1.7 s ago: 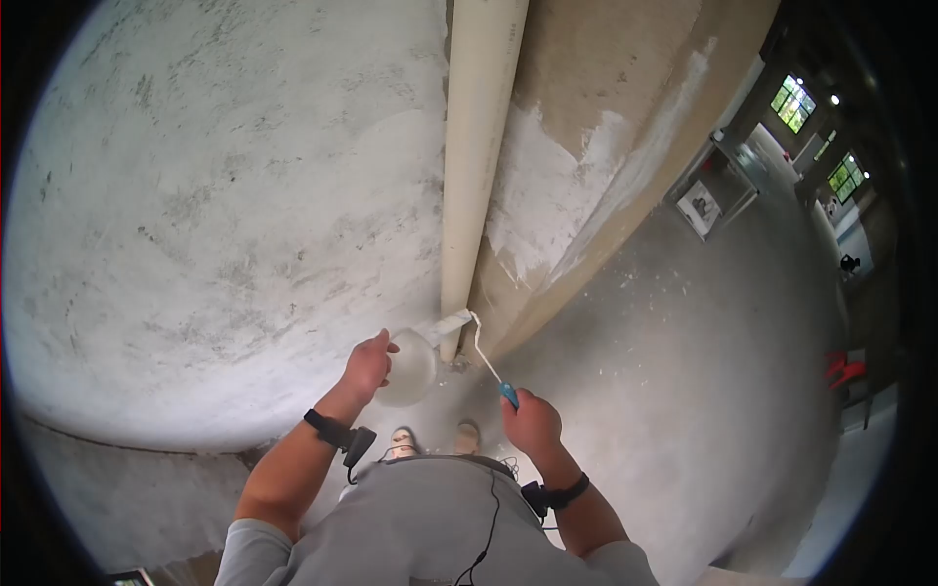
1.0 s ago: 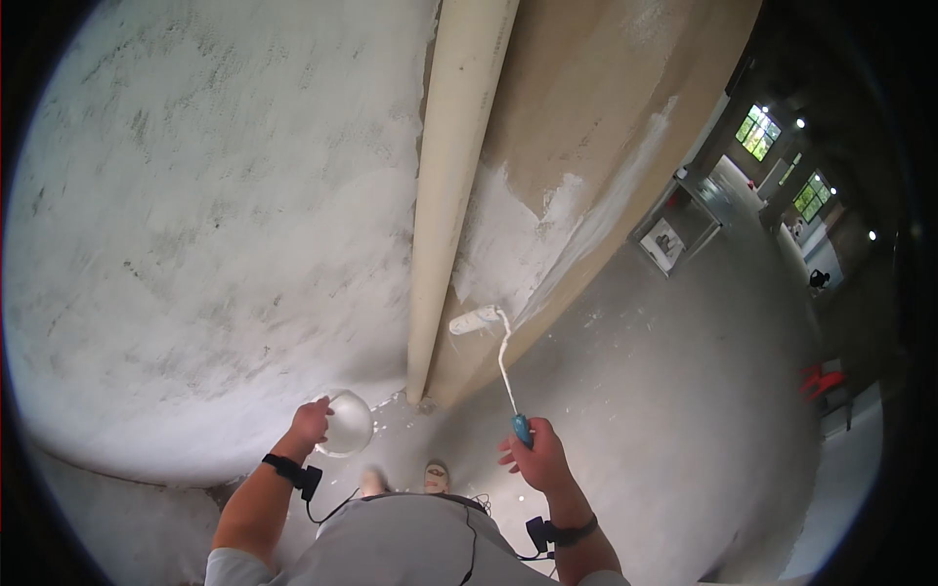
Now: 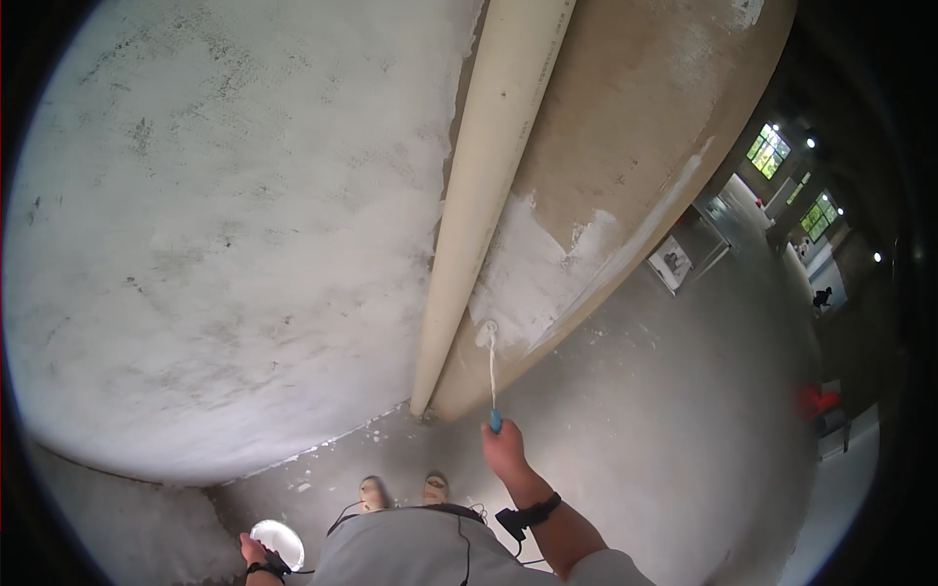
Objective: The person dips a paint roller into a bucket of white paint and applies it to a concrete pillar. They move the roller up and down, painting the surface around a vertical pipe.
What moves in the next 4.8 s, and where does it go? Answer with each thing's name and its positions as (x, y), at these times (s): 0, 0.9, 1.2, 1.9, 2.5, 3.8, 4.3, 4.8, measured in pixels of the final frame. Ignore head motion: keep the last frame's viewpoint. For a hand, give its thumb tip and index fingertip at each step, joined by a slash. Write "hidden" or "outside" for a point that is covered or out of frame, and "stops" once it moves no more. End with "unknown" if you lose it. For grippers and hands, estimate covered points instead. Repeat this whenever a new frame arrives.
small paint roller with blue handle: (492, 372) (495, 363) (518, 392) (467, 340) (516, 393) (495, 362) (497, 374) (466, 347)
small white paint bucket: (277, 546) (277, 539) (283, 510) (278, 543) (289, 531) (277, 502) (271, 482) (263, 512)
left hand: (243, 531)/(257, 540) (251, 524)/(257, 532) (258, 501)/(263, 508) (255, 528)/(262, 534) (263, 527)/(267, 532) (255, 491)/(260, 498) (248, 476)/(253, 484) (240, 502)/(245, 504)
right hand: (488, 425)/(495, 433) (499, 412)/(506, 422) (524, 445)/(531, 457) (462, 371)/(473, 383) (528, 445)/(535, 455) (501, 415)/(511, 421) (502, 427)/(511, 432) (465, 383)/(473, 387)

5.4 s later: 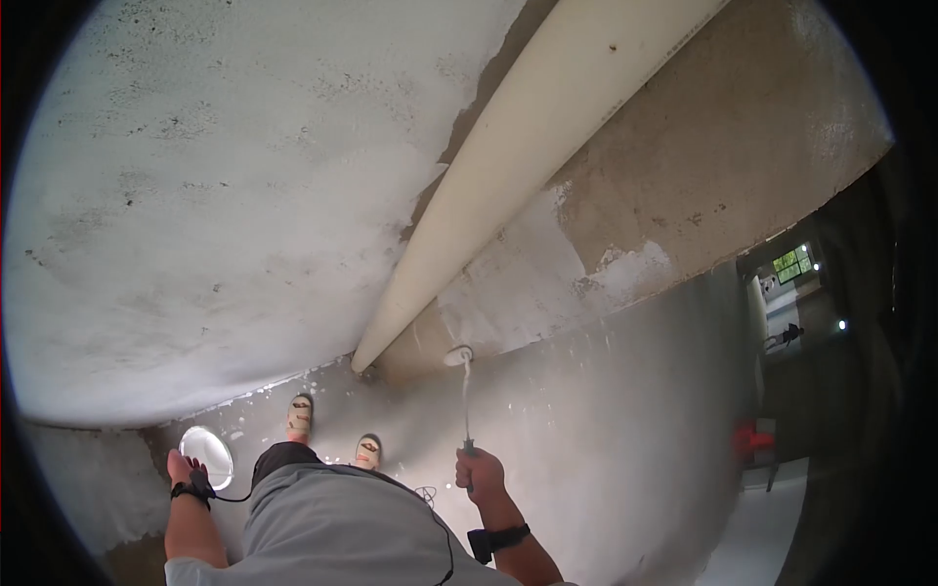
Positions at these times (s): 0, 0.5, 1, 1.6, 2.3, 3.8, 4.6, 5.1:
small paint roller with blue handle: (466, 397) (440, 357) (418, 346) (460, 399) (469, 408) (429, 360) (444, 393) (406, 346)
small white paint bucket: (205, 459) (199, 456) (201, 482) (209, 450) (200, 448) (204, 505) (197, 465) (209, 524)
left hand: (175, 448)/(184, 453) (173, 451)/(180, 457) (172, 473)/(183, 473) (181, 442)/(191, 447) (173, 439)/(184, 445) (171, 491)/(184, 495) (169, 459)/(176, 466) (182, 521)/(191, 521)
right hand: (462, 452)/(469, 459) (438, 411)/(447, 419) (413, 374)/(421, 383) (456, 455)/(462, 463) (457, 452)/(468, 460) (426, 408)/(434, 415) (438, 442)/(446, 447) (397, 375)/(408, 384)

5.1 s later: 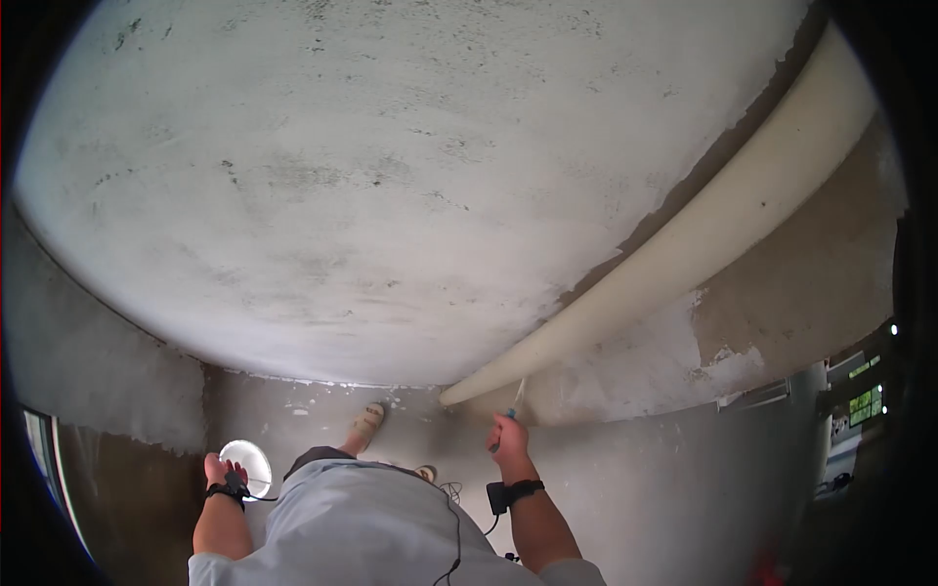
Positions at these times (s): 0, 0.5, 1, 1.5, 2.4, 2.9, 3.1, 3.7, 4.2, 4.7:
small paint roller with blue handle: (519, 393) (531, 408) (539, 473) (533, 460) (519, 399) (509, 397) (517, 407) (520, 447) (517, 401) (513, 398)
small white paint bucket: (245, 470) (255, 472) (272, 430) (281, 443) (269, 431) (277, 428) (275, 434) (285, 407) (273, 417) (267, 449)
left hand: (219, 455)/(227, 459) (229, 456)/(237, 460) (248, 412)/(252, 418) (254, 426)/(257, 435) (249, 424)/(253, 431) (259, 412)/(260, 421) (261, 415)/(263, 425) (269, 392)/(269, 401) (261, 408)/(266, 409) (251, 440)/(257, 441)
right hand: (501, 414)/(508, 425) (513, 445)/(519, 456) (518, 511)/(524, 517) (514, 499)/(517, 507) (506, 423)/(508, 433) (498, 414)/(499, 426) (506, 436)/(504, 448) (494, 479)/(496, 485) (496, 422)/(503, 432) (495, 416)/(500, 425)

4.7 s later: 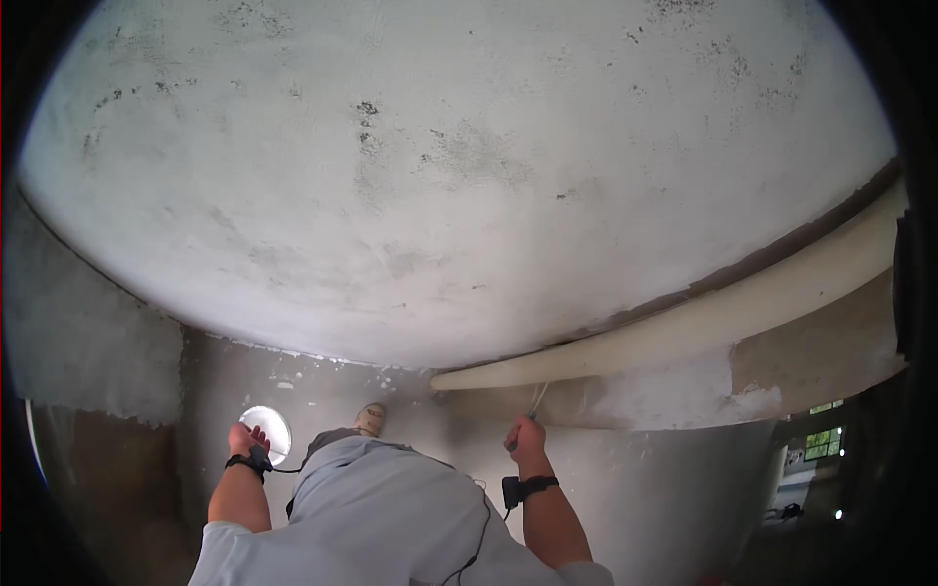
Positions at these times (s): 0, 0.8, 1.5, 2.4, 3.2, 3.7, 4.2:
small paint roller with blue handle: (539, 398) (541, 447) (537, 403) (547, 419) (541, 441) (533, 422) (535, 425)
small white paint bucket: (265, 435) (283, 387) (273, 406) (290, 421) (291, 396) (270, 410) (274, 418)
left hand: (248, 425)/(254, 426) (268, 371)/(267, 378) (261, 386)/(263, 389) (275, 405)/(278, 408) (281, 385)/(281, 384) (260, 399)/(259, 397) (263, 403)/(263, 404)
right hand: (520, 415)/(524, 424) (514, 480)/(517, 487) (518, 423)/(522, 432) (527, 454)/(530, 461) (515, 473)/(517, 481) (509, 454)/(511, 461) (512, 457)/(515, 464)

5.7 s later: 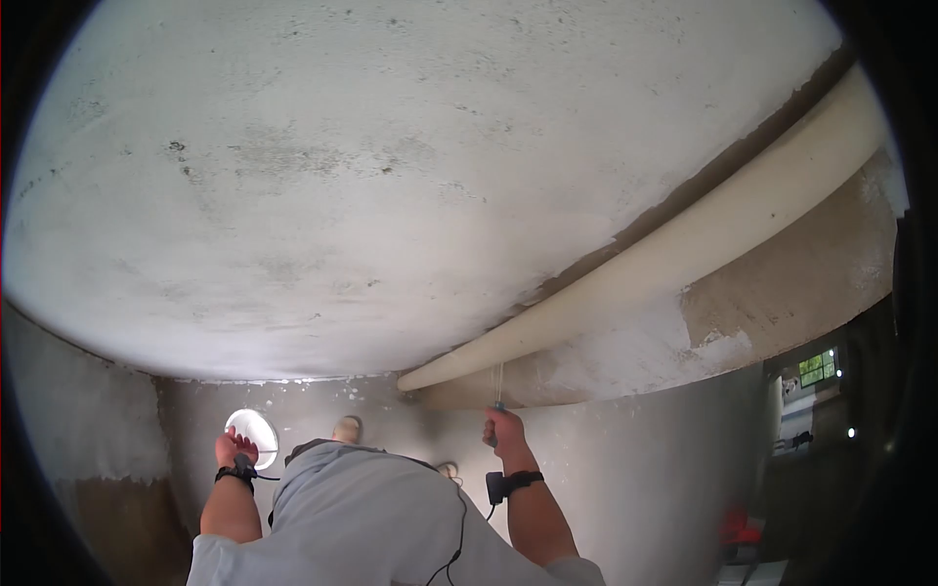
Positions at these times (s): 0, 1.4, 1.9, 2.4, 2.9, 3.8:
small paint roller with blue handle: (501, 384) (500, 396) (498, 385) (492, 387) (501, 434) (487, 384)
small white paint bucket: (251, 439) (247, 441) (264, 490) (253, 484) (241, 424) (244, 478)
left hand: (235, 434)/(235, 426) (234, 436)/(235, 440) (242, 484)/(247, 489) (228, 472)/(234, 476) (224, 415)/(226, 420) (223, 462)/(227, 465)
right hand: (491, 407)/(494, 418) (487, 436)/(492, 444) (489, 409)/(495, 418) (480, 413)/(483, 425) (483, 470)/(489, 478) (477, 402)/(482, 411)

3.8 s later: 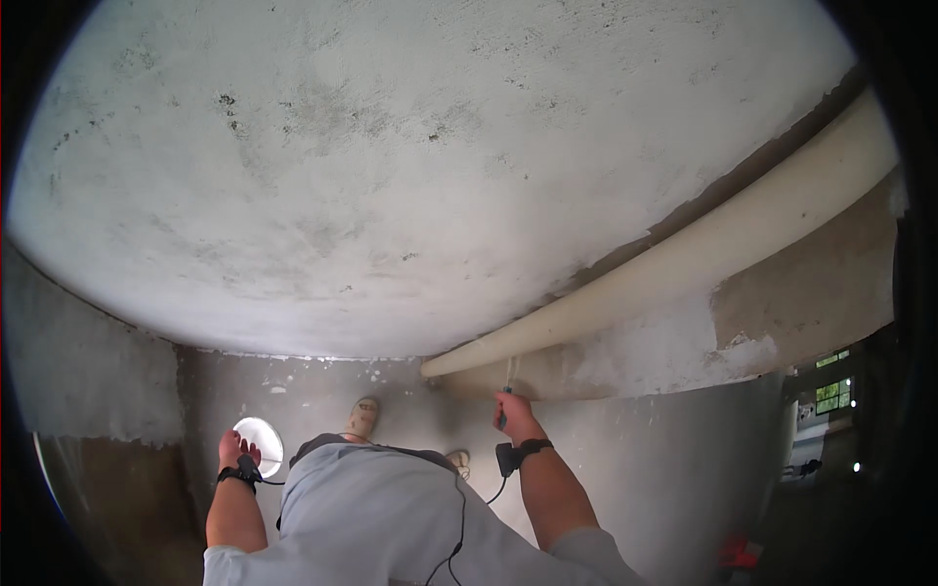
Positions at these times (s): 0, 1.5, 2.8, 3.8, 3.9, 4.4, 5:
small paint roller with blue handle: (511, 374) (529, 370) (548, 385) (526, 396) (526, 403) (519, 425) (463, 409)
small white paint bucket: (256, 448) (266, 411) (280, 400) (266, 427) (267, 419) (302, 386) (390, 382)
left hand: (237, 430)/(241, 433) (248, 392)/(255, 394) (267, 383)/(273, 385) (247, 414)/(255, 421) (250, 406)/(258, 414) (307, 373)/(308, 382) (388, 376)/(391, 378)
right hand: (499, 391)/(504, 400) (512, 388)/(513, 400) (525, 426)/(528, 438) (511, 431)/(515, 444) (512, 441)/(515, 453) (508, 461)/(511, 475) (495, 448)/(506, 456)

